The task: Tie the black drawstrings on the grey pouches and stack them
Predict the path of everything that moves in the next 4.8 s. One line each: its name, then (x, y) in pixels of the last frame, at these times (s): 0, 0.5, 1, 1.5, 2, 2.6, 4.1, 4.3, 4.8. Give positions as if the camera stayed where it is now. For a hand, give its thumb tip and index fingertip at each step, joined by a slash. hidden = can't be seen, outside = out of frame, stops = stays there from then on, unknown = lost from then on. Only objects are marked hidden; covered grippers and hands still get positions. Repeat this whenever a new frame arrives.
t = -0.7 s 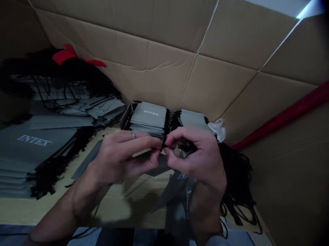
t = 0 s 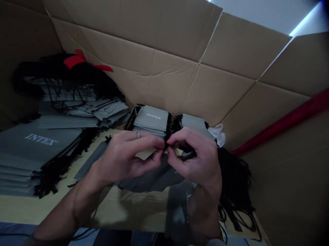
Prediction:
grey INTEX drawstring pouch: (147, 176) (143, 173) (155, 170) (155, 174) (159, 164) (155, 197) (146, 180) (148, 180) (152, 186)
grey INTEX drawstring pouch: (172, 178) (173, 182) (179, 190) (179, 188) (180, 187) (188, 195) (177, 198) (177, 192) (182, 186)
left hand: (161, 149)/(165, 150) (166, 149)/(167, 143) (166, 149)/(171, 154) (167, 148)/(168, 156) (169, 149)/(171, 155) (167, 159)/(168, 174) (165, 145)/(169, 143) (165, 148)/(169, 146) (163, 148)/(168, 150)
right hand: (172, 148)/(169, 148) (172, 146)/(173, 146) (163, 155)/(171, 142) (161, 154)/(170, 147) (163, 156)/(171, 150) (173, 156)/(174, 152) (170, 140)/(170, 142) (171, 138)/(172, 144) (168, 139)/(168, 145)

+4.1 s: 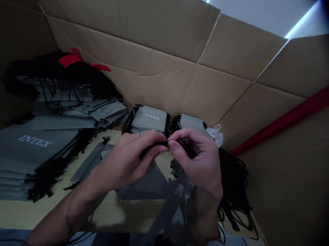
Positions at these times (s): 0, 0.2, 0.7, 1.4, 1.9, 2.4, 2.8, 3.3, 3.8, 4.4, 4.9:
grey INTEX drawstring pouch: (144, 183) (146, 184) (150, 189) (145, 180) (149, 189) (145, 204) (136, 202) (144, 201) (145, 198) (143, 202) (140, 197)
grey INTEX drawstring pouch: (175, 202) (175, 195) (181, 189) (177, 196) (181, 192) (183, 195) (175, 188) (179, 190) (172, 190) (174, 188) (177, 186)
left hand: (164, 148)/(167, 145) (163, 150)/(168, 148) (161, 151)/(167, 153) (160, 146)/(163, 149) (163, 153)/(157, 167) (160, 153)/(154, 171) (157, 145)/(145, 161) (161, 145)/(161, 152) (162, 148)/(158, 158) (160, 143)/(162, 153) (162, 143)/(157, 155)
right hand: (168, 143)/(168, 144) (170, 140)/(170, 147) (166, 142)/(167, 147) (162, 150)/(167, 138) (162, 151)/(165, 149) (167, 148)/(166, 141) (163, 143)/(166, 141) (161, 147)/(166, 144) (164, 139)/(165, 144) (168, 136)/(164, 136) (168, 139)/(171, 137)

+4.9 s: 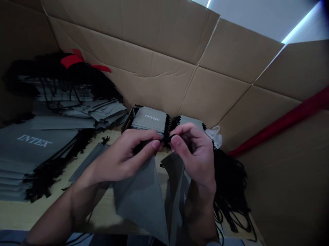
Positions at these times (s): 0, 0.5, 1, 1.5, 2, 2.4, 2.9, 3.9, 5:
grey INTEX drawstring pouch: (140, 197) (147, 203) (142, 188) (145, 180) (124, 178) (147, 164) (146, 171) (148, 167) (142, 186)
grey INTEX drawstring pouch: (176, 186) (176, 190) (178, 181) (183, 189) (174, 182) (180, 174) (175, 180) (171, 181) (176, 193)
left hand: (162, 144)/(157, 155) (163, 153)/(159, 164) (158, 140)/(146, 156) (157, 139)/(152, 152) (108, 141)/(133, 167) (147, 146)/(148, 147) (160, 146)/(165, 143) (160, 143)/(168, 140) (158, 152)/(156, 150)
right hand: (168, 139)/(171, 137) (163, 149)/(167, 148) (172, 140)/(172, 128) (155, 156)/(157, 136) (156, 149)/(157, 147) (168, 142)/(172, 137) (167, 140)/(169, 138) (170, 145)/(168, 144) (165, 151)/(167, 151)

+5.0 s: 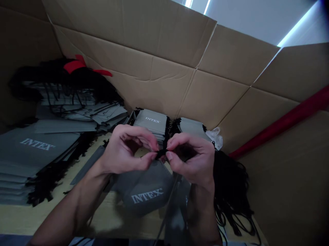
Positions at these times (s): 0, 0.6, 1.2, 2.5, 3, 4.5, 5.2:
grey INTEX drawstring pouch: (145, 188) (151, 170) (153, 166) (151, 169) (148, 188) (137, 196) (127, 181)
grey INTEX drawstring pouch: (177, 195) (180, 191) (176, 191) (177, 194) (179, 200) (179, 192) (173, 181)
left hand: (159, 154)/(158, 152) (164, 146)/(167, 142) (165, 149)/(173, 140) (164, 150)/(163, 158) (160, 155)/(154, 168) (165, 147)/(163, 156) (157, 142)/(152, 154)
right hand: (166, 153)/(168, 153) (169, 144)/(171, 141) (171, 142)/(171, 144) (161, 152)/(165, 146) (162, 160)/(169, 152) (168, 145)/(175, 137) (179, 141)/(181, 140)

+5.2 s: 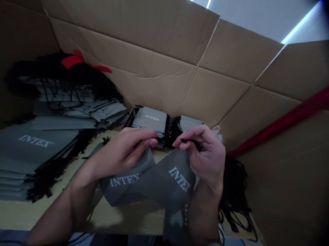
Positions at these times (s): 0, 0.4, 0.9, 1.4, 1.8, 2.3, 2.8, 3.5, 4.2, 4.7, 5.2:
grey INTEX drawstring pouch: (126, 179) (127, 171) (125, 173) (134, 177) (134, 186) hidden (137, 161) (90, 172) (106, 168) (105, 169) (106, 167)
grey INTEX drawstring pouch: (172, 179) (170, 176) (168, 179) (168, 177) (172, 190) (177, 196) (170, 182) (139, 175) (152, 189) (195, 182) (193, 187)
left hand: (157, 140)/(151, 152) (154, 143)/(152, 154) (151, 144)/(153, 157) (163, 152)/(157, 161) (163, 154)/(154, 166) (164, 154)/(151, 171) (149, 125)/(151, 125) (81, 153)/(84, 150) (81, 168)/(94, 166) (129, 174)/(131, 175) (175, 229)/(185, 211)
right hand: (179, 139)/(181, 138) (168, 145)/(176, 145) (162, 153)/(167, 153) (155, 159)/(163, 151) (159, 159)/(165, 151) (170, 151)/(169, 148) (156, 156)/(162, 157) (134, 150)/(130, 149) (124, 184)/(122, 183) (175, 166)/(175, 163) (170, 173)/(171, 166)

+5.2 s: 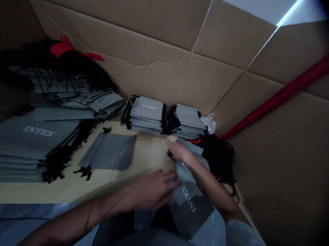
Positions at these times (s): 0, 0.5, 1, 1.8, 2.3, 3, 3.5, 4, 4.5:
grey INTEX drawstring pouch: (188, 166) (193, 162) (180, 151) (156, 146) (152, 107) (157, 138) (161, 143) (160, 148) (151, 152)
grey INTEX drawstring pouch: (189, 204) (180, 181) (167, 166) stops
left hand: (172, 194)/(180, 181) (170, 196)/(173, 178) (175, 139)/(172, 117) (161, 120)/(164, 120) (159, 119)/(159, 129) (156, 121)/(159, 126) (157, 127)/(165, 124) (159, 132)/(162, 130) (159, 133)/(156, 129)
right hand: (168, 156)/(168, 150) (178, 143)/(177, 142) (181, 122)/(179, 125) (162, 127)/(164, 119) (161, 118)/(155, 119) (165, 122)/(160, 118) (169, 123)/(166, 123) (166, 127)/(164, 127) (164, 131)/(164, 128)

